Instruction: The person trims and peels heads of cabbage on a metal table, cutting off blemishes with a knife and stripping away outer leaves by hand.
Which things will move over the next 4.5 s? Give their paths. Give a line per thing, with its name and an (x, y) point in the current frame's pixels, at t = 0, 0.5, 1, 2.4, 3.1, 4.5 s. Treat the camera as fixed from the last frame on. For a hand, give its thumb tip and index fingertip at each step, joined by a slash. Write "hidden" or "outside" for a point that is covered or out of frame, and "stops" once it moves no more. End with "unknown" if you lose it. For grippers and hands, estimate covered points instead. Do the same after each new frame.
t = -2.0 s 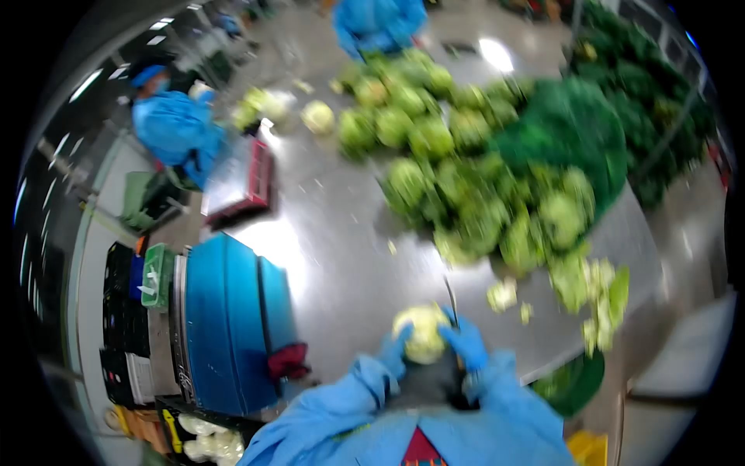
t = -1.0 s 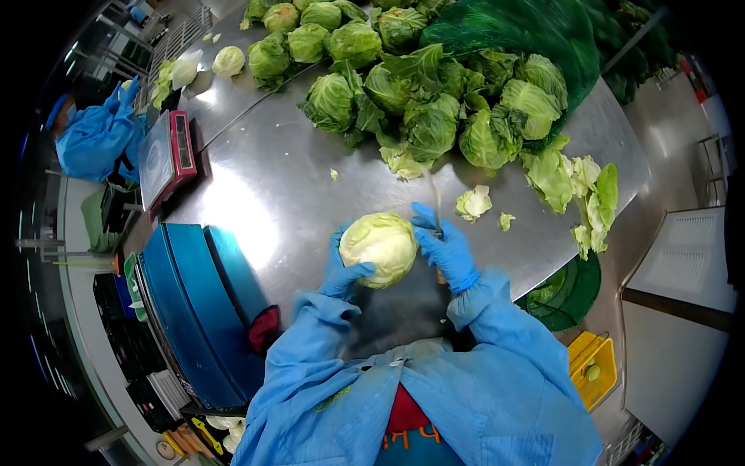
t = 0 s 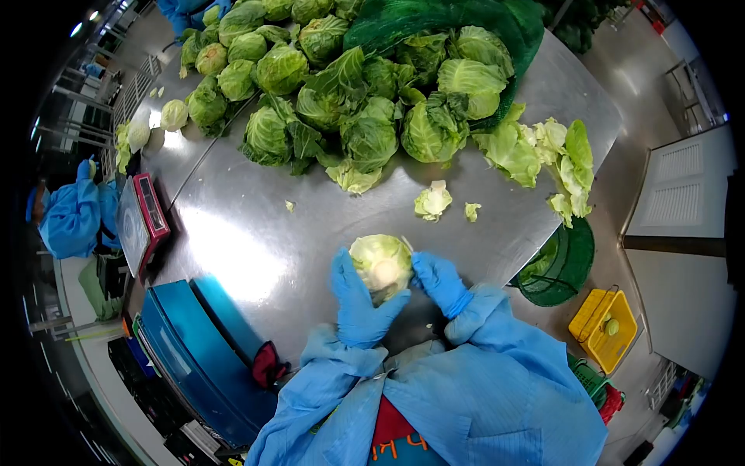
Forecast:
pale cabbage head: (381, 264) (371, 262) (370, 253) (373, 248) (364, 267) (349, 302)
curved knife with wooden handle: (413, 254) (386, 275) (379, 258) (385, 234) (367, 266) (402, 246)
left hand: (405, 297)/(344, 251) (395, 287)/(339, 243) (393, 283)/(341, 236) (401, 273)/(345, 230) (394, 278)/(361, 243) (354, 323)/(328, 276)
right hand: (413, 258)/(412, 273) (390, 287)/(407, 282) (385, 272)/(403, 268) (388, 245)/(403, 255) (368, 275)/(369, 249) (397, 267)/(400, 238)

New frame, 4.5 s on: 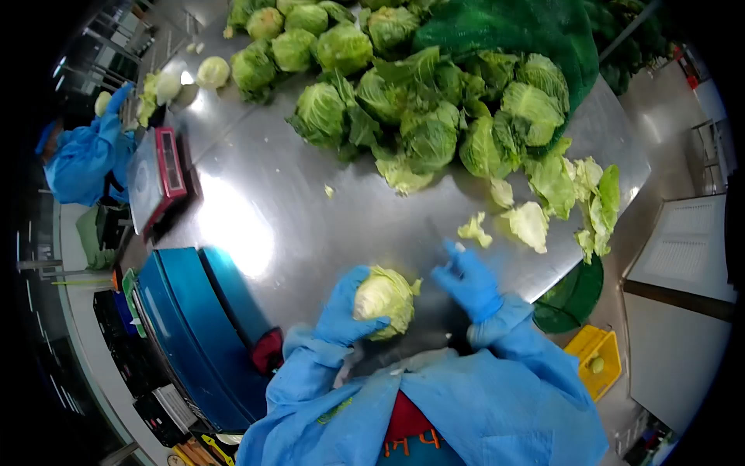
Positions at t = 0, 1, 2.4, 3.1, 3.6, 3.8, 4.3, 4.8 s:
pale cabbage head: (384, 302) (374, 300) (391, 287) (358, 273) (366, 273) (371, 271) stops
curved knife with wooden handle: (446, 254) (547, 243) (431, 274) (376, 259) (412, 254) (393, 236) (408, 273) (421, 252)
large pale cabbage leaf: hidden (531, 241) (548, 242) stops
left hand: (386, 324)/(365, 272) (352, 298)/(361, 276) (392, 305)/(381, 266) (365, 295)/(348, 254) (371, 306)/(346, 251) (381, 302)/(349, 250) (396, 299)/(354, 250) (386, 299)/(351, 249)
right hand: (437, 275)/(444, 246) (535, 257)/(545, 234) (416, 292)/(414, 259) (376, 284)/(362, 243) (394, 278)/(395, 257) (386, 265)/(397, 255) (411, 259)/(413, 252) (406, 266)/(402, 239)

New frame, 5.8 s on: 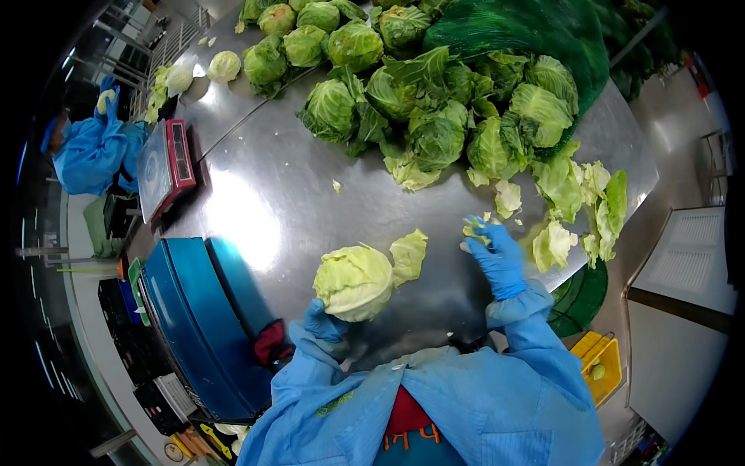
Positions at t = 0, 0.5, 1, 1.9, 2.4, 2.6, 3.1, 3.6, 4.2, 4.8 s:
pale cabbage head: (354, 283) (370, 278) (406, 255) (384, 278) (425, 264) (427, 262) (425, 263) (425, 283) (422, 275) (419, 278)
curved knife with wooden handle: (481, 236) (412, 264) (449, 267) (552, 261) (441, 284) (444, 278) (447, 239) (441, 284) (430, 264) (435, 272)
large pale cabbage leaf: (553, 245) (553, 245) (553, 245) (570, 245) (590, 246) stops
left hand: (325, 300)/(345, 265) (379, 299)/(330, 259) (419, 285)/(378, 231) (404, 302)/(360, 259) (442, 288)/(405, 235) (446, 287)/(409, 237) (446, 286)/(410, 240) (439, 307)/(407, 252) (439, 297)/(401, 245) (435, 304)/(398, 250)
right hand: (466, 248)/(471, 234) (402, 274)/(402, 254) (454, 284)/(458, 283) (542, 263)/(546, 249) (449, 299)/(458, 299) (451, 294)/(462, 295) (455, 250)/(459, 257) (449, 296)/(456, 304) (435, 273)/(442, 276) (444, 281)/(452, 288)

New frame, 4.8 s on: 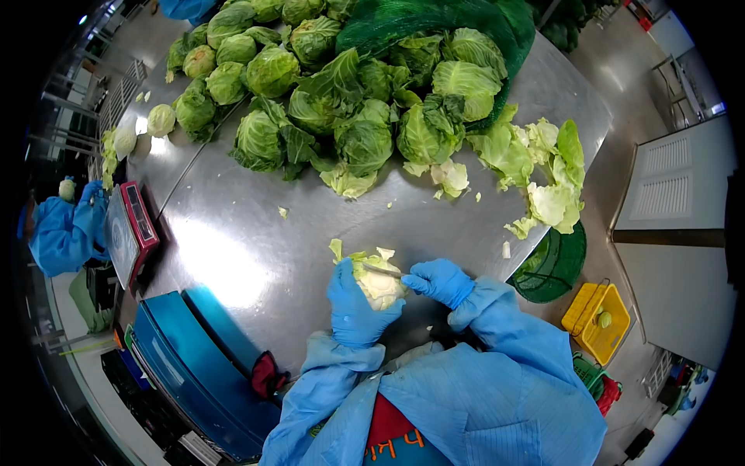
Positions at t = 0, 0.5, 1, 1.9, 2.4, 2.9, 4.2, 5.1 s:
pale cabbage head: (376, 283) (375, 280) (381, 294) (337, 309) (337, 302) (341, 301) (343, 301) (353, 301)
curved knife with wooden handle: (392, 273) (392, 260) (384, 245) (510, 217) (356, 285) (366, 281) (378, 236) (364, 293)
large pale cabbage leaf: hidden (370, 253) (373, 253) (495, 228) (502, 214) stops
left hand: (399, 304)/(348, 261) (396, 302)/(346, 263) (402, 315)/(355, 272) (350, 328)/(305, 290) (350, 322)/(311, 284) (353, 326)/(314, 282) (360, 327)/(320, 283) (372, 321)/(332, 280)
right hand: (403, 280)/(415, 284) (388, 264)/(395, 275) (380, 265)/(385, 235) (484, 235)/(500, 204) (359, 300)/(339, 279) (356, 293)/(347, 281) (353, 256)/(351, 234) (365, 306)/(373, 294)

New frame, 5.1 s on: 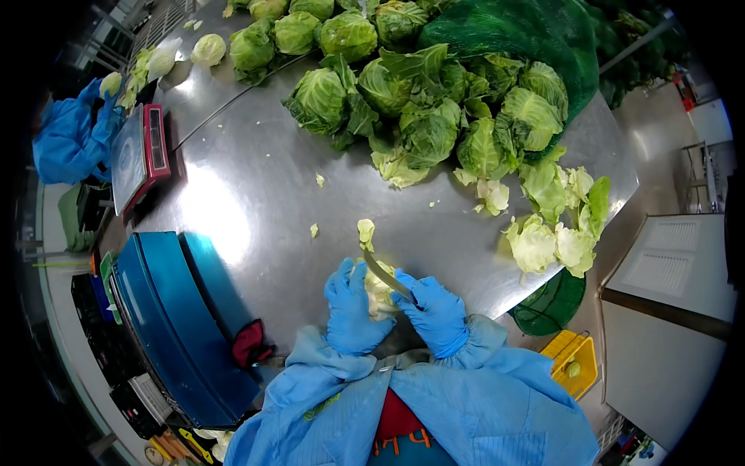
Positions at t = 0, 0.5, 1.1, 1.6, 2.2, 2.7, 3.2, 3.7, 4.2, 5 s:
pale cabbage head: (377, 290) (379, 289) (381, 290) (379, 289) (370, 288) (386, 289) (385, 290) (328, 269) (349, 282) (394, 279)
curved knife with wooden handle: (396, 285) (423, 270) (424, 293) (408, 279) (437, 261) (393, 219) (536, 283) (419, 307) (449, 247) (487, 279)
large pale cabbage leaf: (531, 243) (531, 243) (531, 243) (531, 243) (531, 243) (531, 243) (567, 294) hidden hidden hidden
left hand: (390, 315)/(362, 264) (391, 315)/(366, 267) (392, 317)/(367, 268) (392, 315)/(362, 263) (384, 315)/(346, 265) (392, 320)/(368, 261) (380, 322)/(375, 252) (288, 270)/(325, 230) (315, 257)/(359, 245) (344, 264)/(386, 245)
right hand: (394, 299)/(405, 288) (404, 288)/(404, 289) (401, 294)/(404, 288) (400, 289)/(398, 255) (416, 270)/(425, 235) (395, 243)/(394, 222) (537, 284)/(544, 263) (417, 289)/(405, 273) (434, 265)/(430, 252) (462, 308)/(459, 297)

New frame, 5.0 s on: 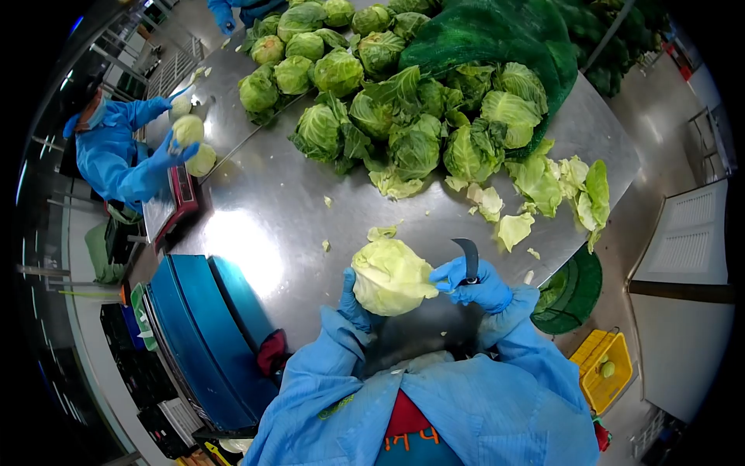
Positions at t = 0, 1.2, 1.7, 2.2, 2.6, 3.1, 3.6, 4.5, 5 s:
pale cabbage head: (390, 277) (369, 269) (369, 286) (398, 282) (409, 277) (416, 272) (415, 270) (414, 271) (398, 273)
curved knife with wooden handle: (470, 267) (434, 264) (457, 226) (429, 261) (441, 273) (424, 273) (420, 265) (437, 250) (440, 260)
left hand: (343, 265)/(383, 249) (332, 280)/(363, 243) (349, 287)/(368, 255) (408, 313)/(372, 255) (424, 305)/(383, 258) (430, 298)/(391, 251) (432, 294)/(393, 251) (434, 297)/(395, 253) (422, 279)/(379, 241)
right hand: (450, 296)/(446, 286) (412, 277)/(420, 265) (443, 242)/(447, 218) (414, 283)/(417, 262) (434, 284)/(440, 280) (433, 283)/(447, 288) (429, 275)/(444, 283) (426, 263)/(427, 236) (423, 254)/(424, 252)

